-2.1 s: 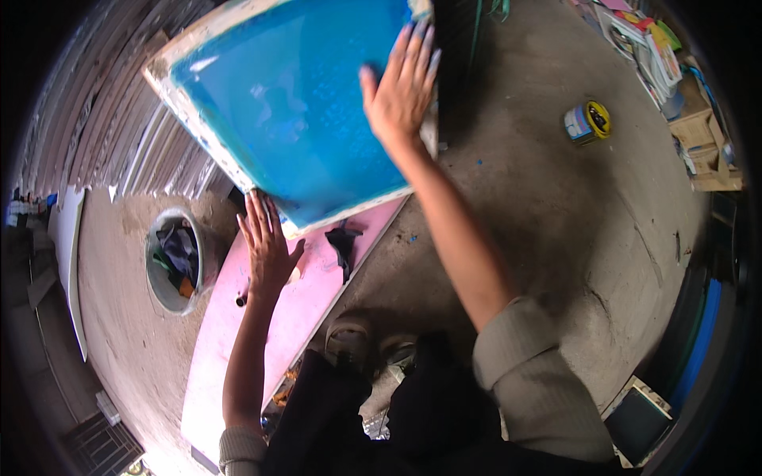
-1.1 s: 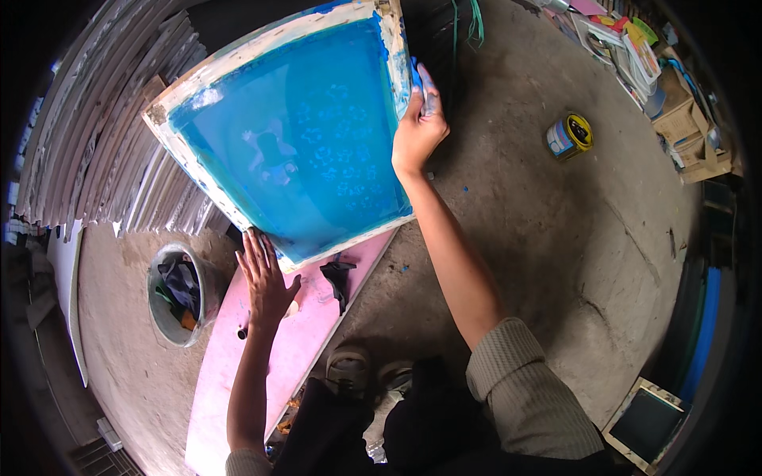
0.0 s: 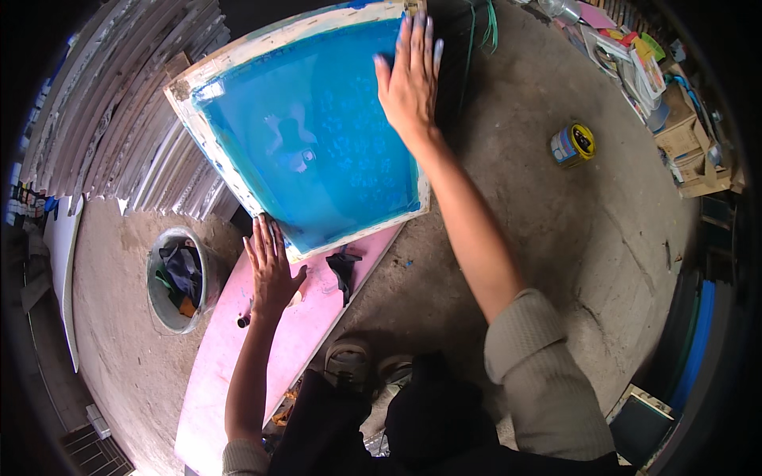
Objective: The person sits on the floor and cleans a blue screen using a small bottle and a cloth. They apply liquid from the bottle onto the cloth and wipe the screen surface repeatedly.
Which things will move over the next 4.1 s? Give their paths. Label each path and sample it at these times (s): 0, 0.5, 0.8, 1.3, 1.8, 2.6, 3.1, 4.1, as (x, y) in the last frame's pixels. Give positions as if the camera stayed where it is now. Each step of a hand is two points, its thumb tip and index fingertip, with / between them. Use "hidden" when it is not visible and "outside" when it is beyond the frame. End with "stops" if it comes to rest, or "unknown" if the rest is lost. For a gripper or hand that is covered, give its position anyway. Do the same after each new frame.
small blue-stained cloth: hidden hidden (431, 192) (438, 195) (446, 185) (401, 179) (363, 144) (367, 180)
right hand: (373, 58)/(408, 20) (395, 139)/(429, 114) (375, 158)/(395, 121) (437, 201)/(442, 191) (440, 189)/(448, 180) (391, 208)/(381, 185) (358, 190)/(352, 155) (384, 212)/(361, 198)

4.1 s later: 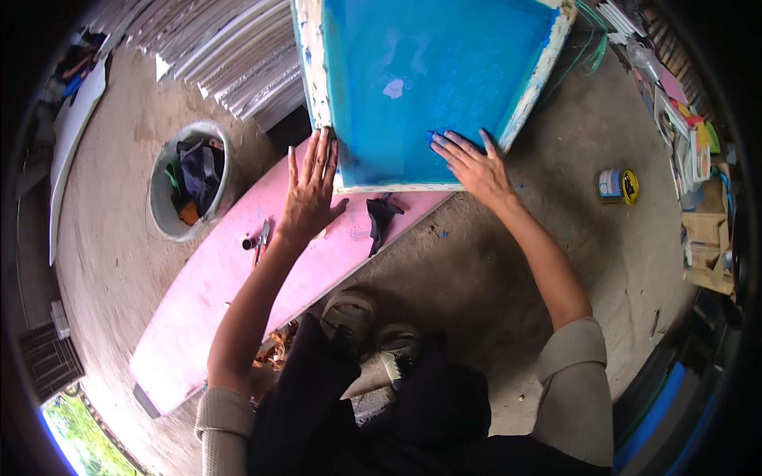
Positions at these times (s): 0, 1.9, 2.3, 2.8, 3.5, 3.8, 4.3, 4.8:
small blue-stained cloth: (438, 139) (525, 43) (439, 165) (423, 160) (396, 163) (381, 198) (384, 204) (384, 204)
black rag: (381, 219) (381, 219) (381, 219) (381, 219) (381, 219) (381, 219) (563, 90) (523, 17)
left hand: (348, 202)/(333, 143) (343, 206)/(326, 146) (350, 203)/(333, 143) (353, 202)/(338, 142) (342, 191)/(343, 147) (326, 194)/(328, 160) (340, 171)/(320, 118) (348, 169)/(328, 113)
right hand: (442, 177)/(427, 154) (483, 95)/(493, 61) (451, 170)/(431, 154) (443, 164)/(421, 145) (406, 194)/(392, 167) (377, 212)/(384, 201) (534, 83)/(543, 89) (468, 45)/(501, 13)

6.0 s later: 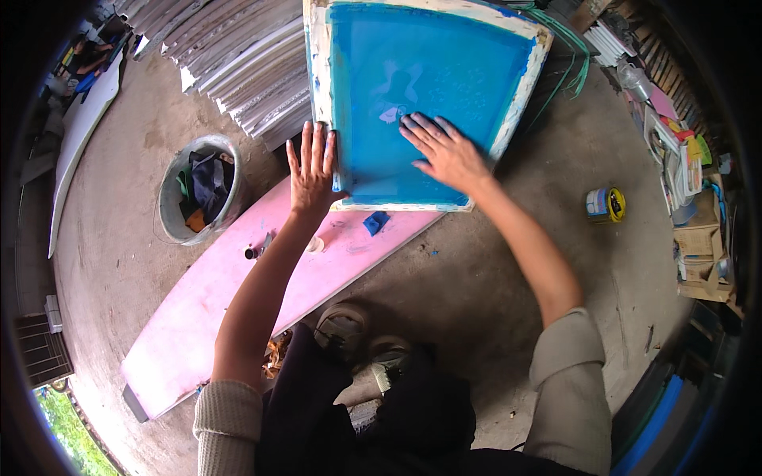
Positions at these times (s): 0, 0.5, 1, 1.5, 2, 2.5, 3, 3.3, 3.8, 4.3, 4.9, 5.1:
black rag: (407, 121) (458, 168) (421, 174) (415, 184) (413, 155) (446, 186) (467, 183) (452, 190) (451, 141) (416, 160) (374, 184) (360, 192)
right hand: (417, 161)/(404, 125) (426, 193)/(446, 160) (417, 183)/(423, 144) (415, 201)/(413, 170) (390, 182)/(412, 147) (404, 199)/(439, 177) (421, 204)/(449, 179) (427, 219)/(435, 189) (417, 173)/(438, 144) (437, 60)/(480, 31) (369, 102)/(375, 61) (385, 195)/(357, 187)

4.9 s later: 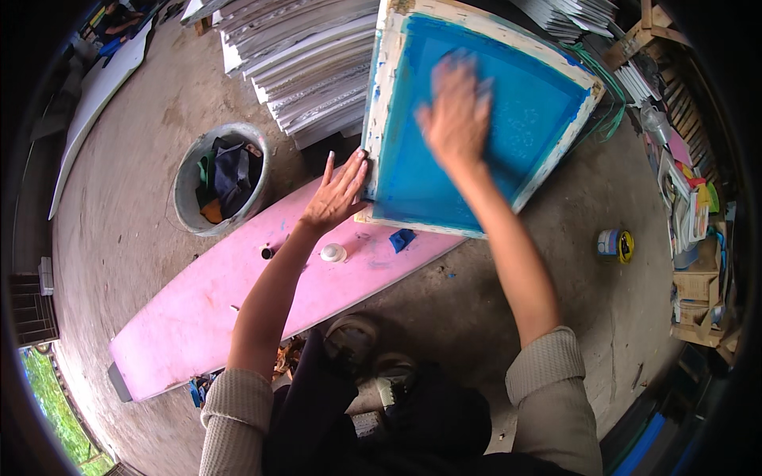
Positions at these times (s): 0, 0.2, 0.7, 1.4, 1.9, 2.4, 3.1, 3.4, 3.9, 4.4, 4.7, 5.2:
small blue-stained cloth: (401, 239) (401, 239) (401, 239) (427, 235) (497, 222) (468, 218) (473, 221) (450, 223) (430, 242) stops
black rag: (410, 201) (395, 207) (365, 212) (366, 259) (366, 259) (366, 259) (366, 259) (366, 259) (366, 259) (429, 233) (505, 207) (479, 217)
left hand: (368, 206)/(368, 161) (361, 200)/(370, 163) (322, 227)/(328, 216) (381, 206)/(358, 170) (407, 223)/(359, 180) (399, 229)/(358, 182) (396, 226)/(360, 181) (383, 231)/(371, 192) (366, 298)/(372, 278) (388, 277)/(398, 255) (398, 259)/(403, 218) (390, 257)/(390, 213)
right hand: (419, 118)/(432, 78) (416, 212)/(390, 201) (375, 232)/(358, 214) (426, 235)/(429, 229) (487, 215)/(493, 213) (471, 219)/(471, 220) (473, 220)/(474, 217) (446, 235)/(439, 225) (375, 247)/(386, 231) (455, 227)/(460, 222) (522, 195)/(528, 192) (488, 214)/(484, 208)

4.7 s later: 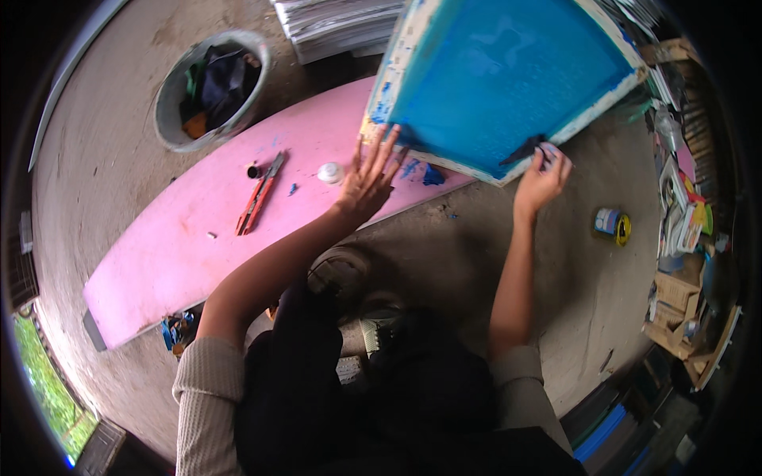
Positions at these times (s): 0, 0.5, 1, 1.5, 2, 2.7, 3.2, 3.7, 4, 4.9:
black rag: (524, 151) (491, 156) (589, 89) (461, 173) (482, 105) (414, 126) (463, 69) (512, 66) (620, 57) (469, 114)
left hand: (392, 191)/(405, 147) (383, 188)/(391, 140) (391, 185)/(393, 139) (404, 157)/(392, 106) (401, 147)/(390, 96) (404, 67)/(383, 50) (395, 71)/(367, 42) (420, 0)/(398, 8) (414, 1)/(404, 7) (446, 79)/(438, 27)
right hand: (536, 146)/(543, 144) (495, 158)/(492, 151) (559, 105)/(568, 93) (477, 185)/(465, 169) (460, 142)/(453, 116) (435, 144)/(411, 122) (438, 103)/(445, 64) (467, 100)/(492, 67) (543, 44)/(592, 44) (437, 136)/(458, 105)

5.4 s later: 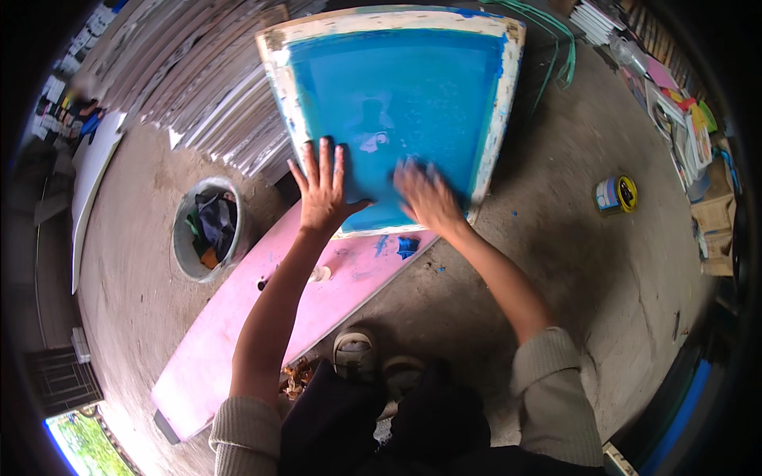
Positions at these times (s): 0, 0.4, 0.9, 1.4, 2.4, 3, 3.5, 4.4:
wooden-framed blue printing screen: (393, 123) (393, 123) (393, 123) (393, 123) (372, 133) (398, 157) (417, 281) (388, 148)
black rag: (407, 168) (445, 27) (378, 34) (358, 91) (340, 277) stops
left hand: (373, 203)/(340, 145) (365, 206)/(350, 144) (375, 208)/(364, 139) (369, 207)/(361, 139) (325, 200)/(312, 167) (337, 168)/(264, 133) (309, 210)/(254, 141) (288, 111)/(302, 107)
right hand: (409, 200)/(403, 173) (417, 82)/(437, 40) (389, 81)/(392, 37) (387, 125)/(375, 87) (378, 112)/(367, 70) (403, 96)/(424, 29) (424, 253)/(482, 182) (420, 101)/(445, 97)

